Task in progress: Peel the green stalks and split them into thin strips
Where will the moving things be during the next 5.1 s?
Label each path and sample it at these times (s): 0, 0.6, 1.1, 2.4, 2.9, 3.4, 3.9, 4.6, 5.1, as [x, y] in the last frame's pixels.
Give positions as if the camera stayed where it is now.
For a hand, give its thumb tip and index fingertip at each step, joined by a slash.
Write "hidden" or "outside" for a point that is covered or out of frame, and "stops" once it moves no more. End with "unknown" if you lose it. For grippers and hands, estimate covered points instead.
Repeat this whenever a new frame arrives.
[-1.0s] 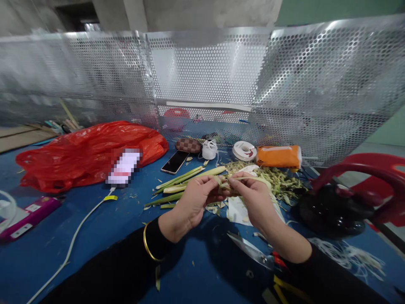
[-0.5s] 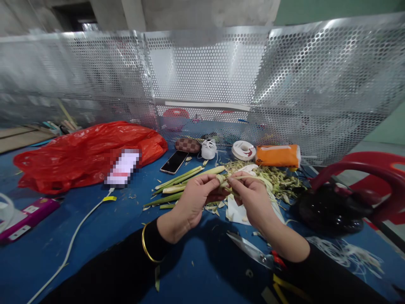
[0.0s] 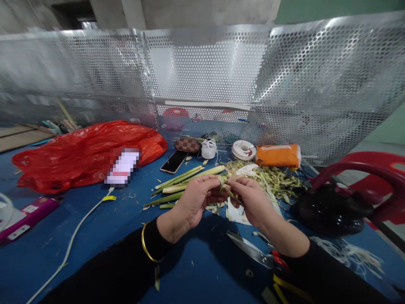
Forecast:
pale green stalk with loose leaf strips: [224, 183] [225, 184] [224, 182] [233, 185] [227, 179] [231, 179] [230, 183] [228, 187] [227, 188]
left hand: [224, 183]/[225, 184] [227, 182]/[224, 184] [224, 178]/[220, 178] [235, 193]/[236, 196] [220, 176]/[219, 179] [226, 184]/[224, 189] [225, 185]/[225, 185] [230, 192]/[230, 193] [228, 200]/[233, 208]
right hand: [223, 180]/[230, 189] [223, 178]/[228, 189] [235, 192]/[223, 183] [231, 175]/[236, 188] [241, 182]/[234, 177] [249, 167]/[241, 166] [241, 178]/[252, 197] [230, 189]/[241, 202] [227, 185]/[231, 191]

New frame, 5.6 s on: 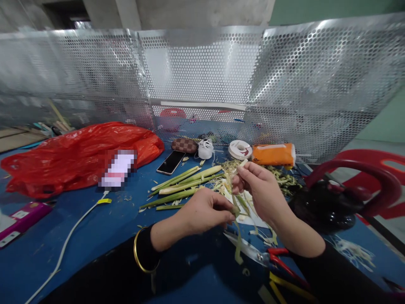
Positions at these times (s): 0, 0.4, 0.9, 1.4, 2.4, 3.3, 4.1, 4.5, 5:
pale green stalk with loose leaf strips: [234, 199] [233, 199] [227, 186] [224, 182] [213, 186] [213, 188] [216, 174] [214, 179] [215, 181]
left hand: [233, 220]/[238, 224] [238, 202]/[239, 213] [229, 186]/[227, 194] [224, 182]/[224, 188] [222, 180]/[221, 178] [219, 177]/[218, 173] [216, 174]/[215, 171] [221, 179]/[217, 176] [215, 176]/[215, 171]
right hand: [236, 167]/[239, 176] [231, 170]/[233, 178] [230, 181]/[230, 187] [229, 179]/[230, 186] [216, 198]/[210, 197] [218, 210]/[208, 207] [225, 183]/[226, 179] [222, 185]/[222, 194] [226, 187]/[230, 201]

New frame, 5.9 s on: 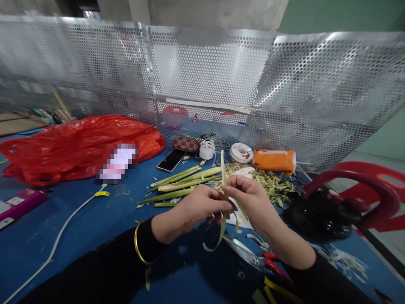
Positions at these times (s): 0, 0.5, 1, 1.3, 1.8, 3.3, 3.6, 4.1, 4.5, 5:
pale green stalk with loose leaf strips: [225, 194] [227, 200] [227, 198] [223, 190] [226, 189] [223, 188] [224, 186] [229, 200] [230, 206] [226, 198]
left hand: [235, 207]/[233, 214] [238, 214]/[233, 223] [243, 214]/[235, 225] [230, 186]/[234, 200] [231, 191]/[228, 198] [226, 186]/[224, 189] [226, 195]/[226, 197] [235, 213]/[236, 216] [237, 217]/[236, 218] [237, 212]/[230, 215]
right hand: [222, 186]/[228, 192] [224, 184]/[230, 192] [222, 184]/[228, 191] [226, 183]/[226, 197] [230, 185]/[234, 193] [224, 193]/[232, 205] [232, 182]/[232, 185] [228, 196]/[223, 195] [234, 202]/[222, 198] [224, 189]/[231, 198]

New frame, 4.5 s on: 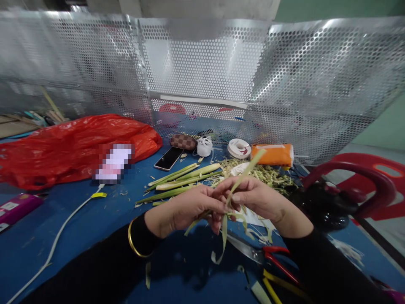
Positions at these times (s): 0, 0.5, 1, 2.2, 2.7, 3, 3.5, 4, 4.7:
pale green stalk with loose leaf strips: [227, 203] [223, 195] [220, 177] [217, 178] [218, 174] [219, 178] [215, 183] [215, 180] [216, 176]
left hand: [234, 213]/[233, 214] [234, 208]/[228, 211] [222, 175]/[225, 180] [223, 178]/[221, 175] [216, 176]/[216, 170] [221, 179]/[218, 178] [222, 179]/[215, 179] [218, 178]/[212, 177] [218, 173]/[216, 178]
right hand: [230, 198]/[219, 195] [220, 186]/[228, 195] [236, 175]/[234, 183] [213, 191]/[223, 208] [230, 175]/[227, 179] [219, 180]/[215, 181] [223, 183]/[223, 190] [223, 182]/[221, 188] [226, 181]/[219, 179]

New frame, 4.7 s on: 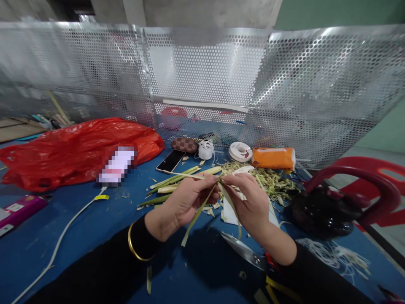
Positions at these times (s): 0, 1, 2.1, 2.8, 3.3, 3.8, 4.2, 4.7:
pale green stalk with loose leaf strips: [218, 180] [219, 186] [219, 184] [219, 187] [221, 193] [216, 194] [224, 191] [222, 244]
left hand: [220, 177]/[218, 182] [224, 183]/[222, 184] [224, 187]/[224, 184] [226, 192]/[227, 195] [226, 202]/[227, 203] [225, 217]/[228, 221] [229, 202]/[233, 207] [229, 248]/[226, 236]
right hand: [228, 185]/[220, 182] [222, 186]/[220, 188] [234, 173]/[226, 190] [222, 183]/[221, 188] [226, 180]/[229, 176] [218, 194]/[221, 200] [232, 179]/[230, 184] [230, 249]/[234, 263]

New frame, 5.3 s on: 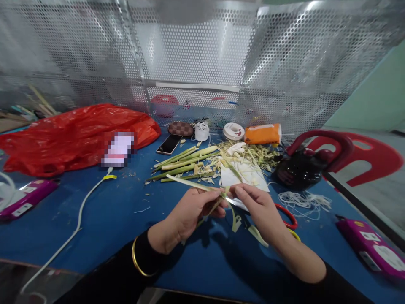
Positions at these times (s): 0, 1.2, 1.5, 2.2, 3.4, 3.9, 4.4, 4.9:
pale green stalk with loose leaf strips: [223, 194] [211, 184] [202, 182] [228, 217] [220, 184] [230, 185] [228, 193] [225, 186]
left hand: [225, 192]/[229, 197] [214, 182]/[215, 182] [209, 178]/[210, 177] [234, 231]/[234, 239] [222, 190]/[224, 179] [230, 212]/[232, 179] [226, 192]/[221, 180] [226, 186]/[225, 185]
right hand: [233, 188]/[230, 196] [230, 194]/[236, 206] [257, 175]/[254, 175] [224, 212]/[226, 220] [223, 203]/[222, 202] [238, 188]/[234, 191] [235, 195]/[229, 200] [232, 188]/[227, 193]

